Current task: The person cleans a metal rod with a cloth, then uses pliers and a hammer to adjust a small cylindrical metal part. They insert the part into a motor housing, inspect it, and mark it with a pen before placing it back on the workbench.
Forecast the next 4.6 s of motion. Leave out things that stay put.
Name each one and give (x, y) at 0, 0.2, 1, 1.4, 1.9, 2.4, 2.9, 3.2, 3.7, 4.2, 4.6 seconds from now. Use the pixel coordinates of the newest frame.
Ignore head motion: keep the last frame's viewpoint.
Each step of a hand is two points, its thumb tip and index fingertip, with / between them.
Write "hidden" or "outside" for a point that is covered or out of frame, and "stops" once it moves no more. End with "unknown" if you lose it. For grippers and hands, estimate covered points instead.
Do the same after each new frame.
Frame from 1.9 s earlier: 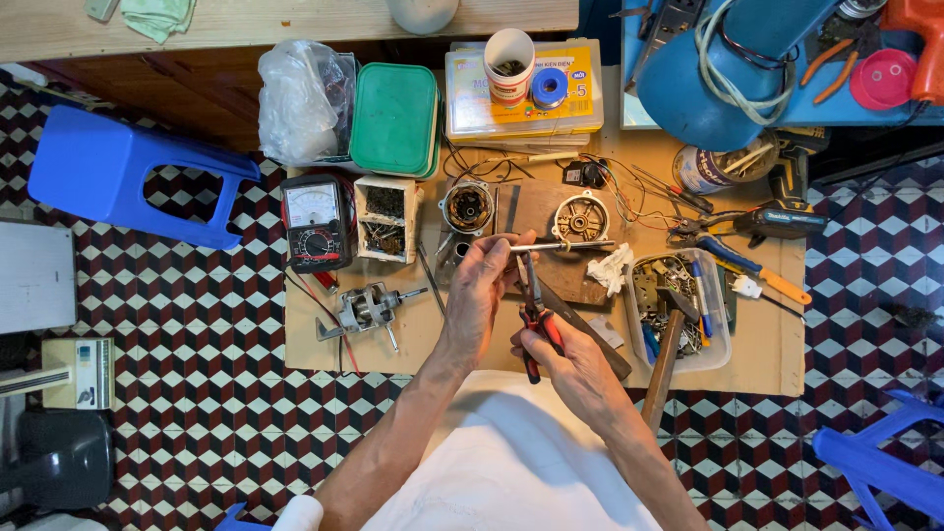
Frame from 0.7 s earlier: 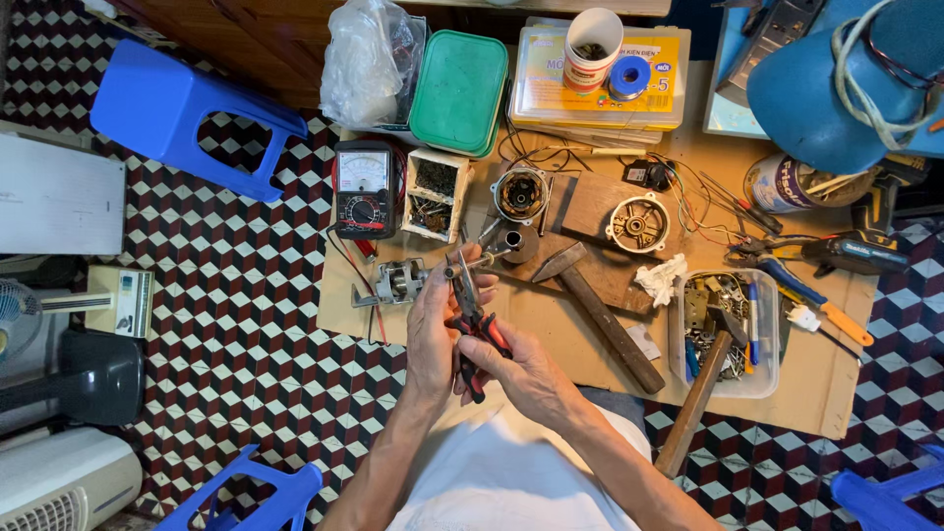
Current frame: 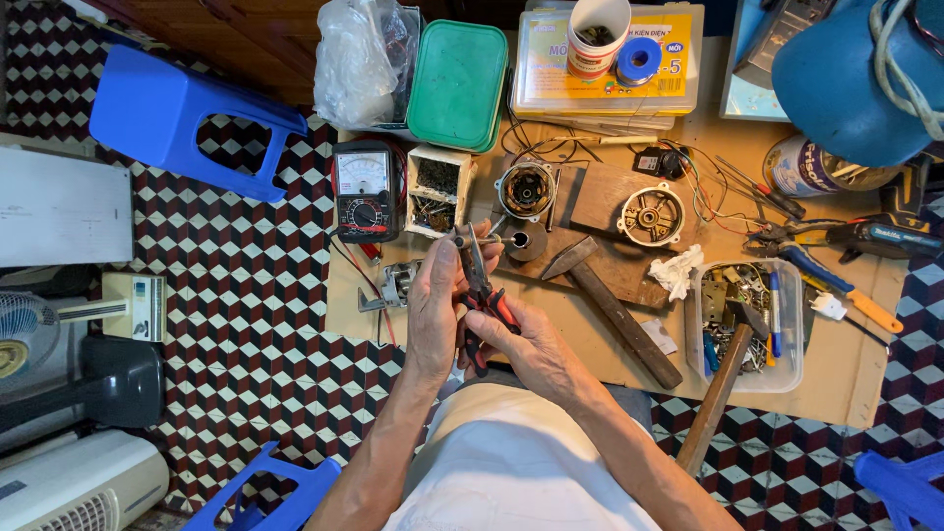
red and black pliers: (481, 298) (484, 297) (501, 286) (502, 285) (503, 289) (504, 287) (516, 289) (513, 285) (505, 271) (498, 257) (507, 257)
small cylindrical metal bushing: (468, 240) (476, 239) (506, 225) (513, 225) (513, 229) (514, 227) (513, 238) (509, 235) (511, 235) (506, 230) (514, 232)
left hand: (441, 246)/(480, 229) (452, 243)/(483, 226) (497, 233)/(512, 228) (505, 231)/(519, 228) (502, 232)/(516, 230) (504, 232)/(516, 234) (494, 249)/(499, 226) (499, 253)/(505, 232) (526, 292)/(492, 265) (505, 284)/(479, 246) (504, 288)/(489, 228)
right hand: (478, 318)/(467, 328) (476, 314)/(466, 324) (495, 297)/(478, 295) (498, 292)/(479, 294) (495, 295)/(477, 300) (498, 295)/(479, 300) (510, 297)/(497, 306) (512, 289)/(495, 299) (486, 299)/(478, 294) (524, 336)/(524, 321) (620, 324)/(620, 319)

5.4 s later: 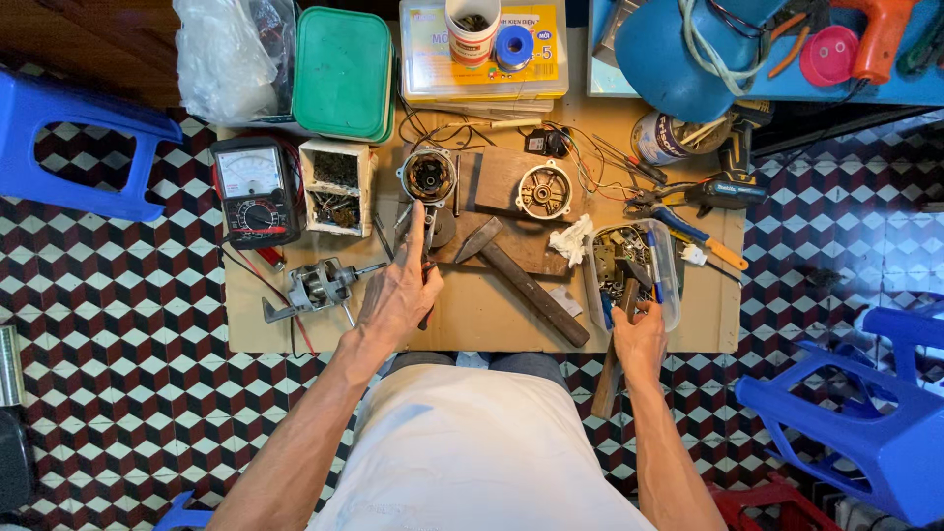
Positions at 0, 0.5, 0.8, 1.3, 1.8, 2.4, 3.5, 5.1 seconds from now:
red and black pliers: (428, 251) (421, 260) (416, 257) (410, 250) (407, 249) (408, 247) (409, 246) (420, 243)
wooden-handled hammer: (624, 322) (648, 301) (550, 281) (457, 211) (444, 235) (432, 246) (436, 246) (608, 302)
left hand: (429, 273)/(408, 201) (431, 273)/(416, 216) (435, 260)/(407, 211) (419, 252)/(403, 220) (418, 235)/(403, 225) (419, 233)/(405, 227) (419, 232)/(405, 228) (433, 239)/(418, 230)
right hand: (612, 310)/(639, 307) (635, 310)/(658, 299) (540, 294)/(551, 278) (463, 229)/(468, 217) (460, 254)/(461, 219) (456, 259)/(444, 225) (453, 262)/(436, 229) (494, 251)/(494, 242)

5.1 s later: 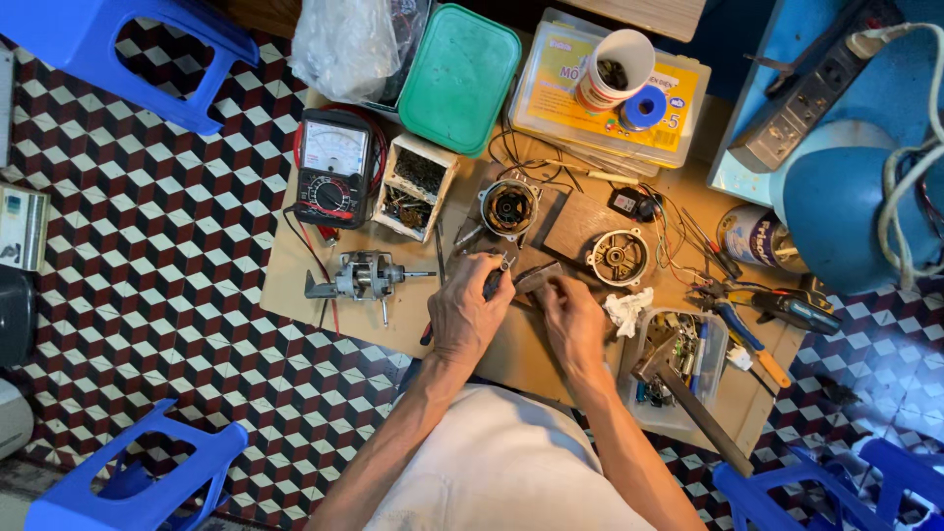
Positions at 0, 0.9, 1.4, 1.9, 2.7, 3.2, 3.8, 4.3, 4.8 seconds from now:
red and black pliers: (494, 276) (486, 280) (487, 284) (487, 284) (417, 323) stops
wooden-handled hammer: (684, 398) (684, 398) (684, 398) (684, 398) (684, 398) (684, 398) (672, 394) (596, 326) (582, 346)
short steel punch rod: hidden (547, 257) (505, 276) (505, 272) (502, 270) (502, 263) (506, 272) stops
right hand: (548, 294)/(550, 284) (577, 282)/(583, 267) (528, 276)/(535, 266) (518, 269)/(528, 261) (507, 279)/(510, 268) (495, 278)/(498, 260) (658, 386)/(670, 371) (580, 347)/(593, 320) (569, 338)/(581, 297)

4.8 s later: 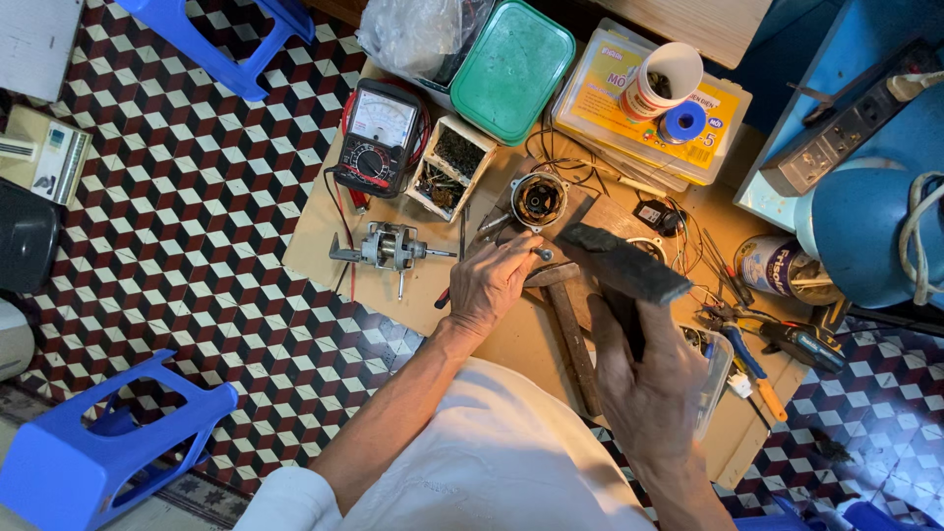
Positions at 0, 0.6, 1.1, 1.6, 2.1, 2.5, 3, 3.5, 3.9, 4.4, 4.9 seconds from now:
red and black pliers: (444, 298) (444, 299) (444, 298) (444, 297) (441, 297) (478, 335) (485, 343) (514, 374) (541, 355) (565, 353) (562, 361)
wooden-handled hammer: (625, 295) (618, 292) (580, 276) (588, 301) (640, 315) (685, 413) (850, 448) stops
short steel punch rod: (541, 254) (538, 255) (532, 258) (537, 253) (543, 249) (505, 242) (526, 228) (546, 292) (565, 325) (591, 361) (625, 338)
small cylindrical metal bushing: hidden hidden hidden hidden hidden hidden hidden (558, 360) (567, 358) (589, 355) (622, 322)
left hand: (534, 259)/(536, 240) (530, 259)/(535, 240) (531, 261)/(535, 242) (530, 259)/(530, 245) (530, 257)/(529, 244) (522, 259)/(516, 247) (534, 263)/(528, 246) (558, 322)/(548, 333) (572, 329)/(559, 342) (588, 331)/(580, 345) (582, 328)/(581, 323)
right hand: (602, 307)/(618, 269) (601, 315)/(617, 276) (572, 302)/(584, 270) (571, 311)/(585, 274) (622, 329)/(639, 308) (670, 412)/(695, 397) (563, 318)/(588, 287) (558, 384)/(550, 369) (575, 375)/(569, 371) (602, 373)/(596, 373) (632, 353)/(620, 355)

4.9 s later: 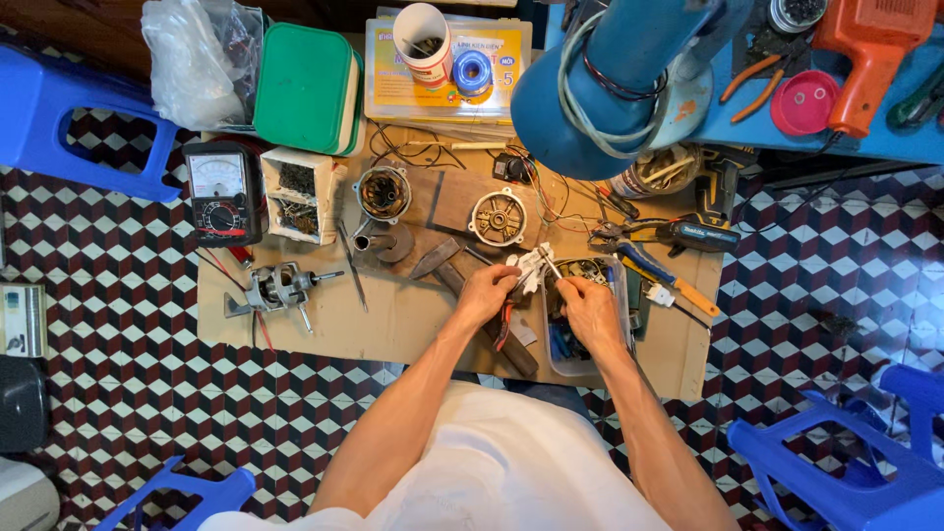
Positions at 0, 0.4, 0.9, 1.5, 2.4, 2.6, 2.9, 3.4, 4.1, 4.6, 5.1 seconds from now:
long shiny metal shaft: hidden hidden hidden (602, 200) (602, 200) (602, 200) (602, 200) (623, 215) (649, 235) (602, 229) (580, 238)
short steel punch rod: (552, 267) (551, 294) (547, 281) hidden hidden hidden hidden hidden hidden hidden hidden
small cylindrical metal bushing: (543, 254) (538, 259) (493, 208) (489, 184) (529, 203) (527, 205) (521, 209) (500, 204) (516, 211) (514, 219) (512, 220)
left hand: (516, 274)/(519, 269) (525, 249)/(552, 250) (482, 215)/(510, 219) (476, 191)/(493, 192) (513, 195)/(537, 197) (510, 199)/(534, 202) (504, 204)/(526, 202) (485, 199)/(503, 198) (501, 211)/(514, 204) (501, 217)/(517, 214) (501, 216)/(511, 201)
right hand: (560, 279)/(557, 285) (566, 294)/(548, 319) (556, 295)/(542, 319) (589, 248)/(599, 230) (551, 256)/(558, 234) (572, 248)/(576, 229) (651, 241)/(651, 218) (584, 215)/(584, 204) (637, 234)/(635, 222) (596, 229)/(600, 219) (572, 232)/(575, 228)

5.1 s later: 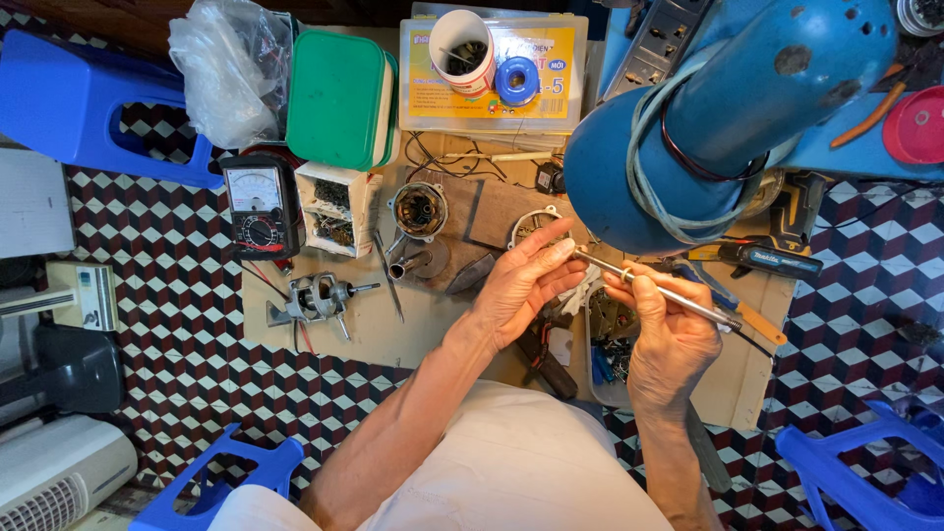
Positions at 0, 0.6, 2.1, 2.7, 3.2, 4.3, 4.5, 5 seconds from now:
long shiny metal shaft: (652, 289) (595, 270) (552, 263) (661, 265) (661, 265) (661, 265) (661, 265) hidden
small cylindrical metal bushing: (569, 249) (554, 230) (544, 245) hidden hidden (547, 231) stops
round silver motor end cover: (535, 233) (535, 233) (535, 233) (535, 233) (535, 233) (537, 221) (539, 217) (537, 210)
left hand: (558, 248)/(569, 226) (544, 220)/(567, 222) (535, 219)/(544, 226) (532, 264)/(538, 267) (524, 267)/(527, 266) (537, 242)/(529, 220) (537, 244)/(528, 218) (535, 244)/(521, 217)
right hand: (642, 280)/(646, 275) (648, 318)/(632, 297) (557, 292)/(565, 280) (586, 284)/(590, 263) (569, 292)/(572, 278) (555, 237)/(565, 228) (553, 233)/(563, 224) (546, 228)/(556, 219)

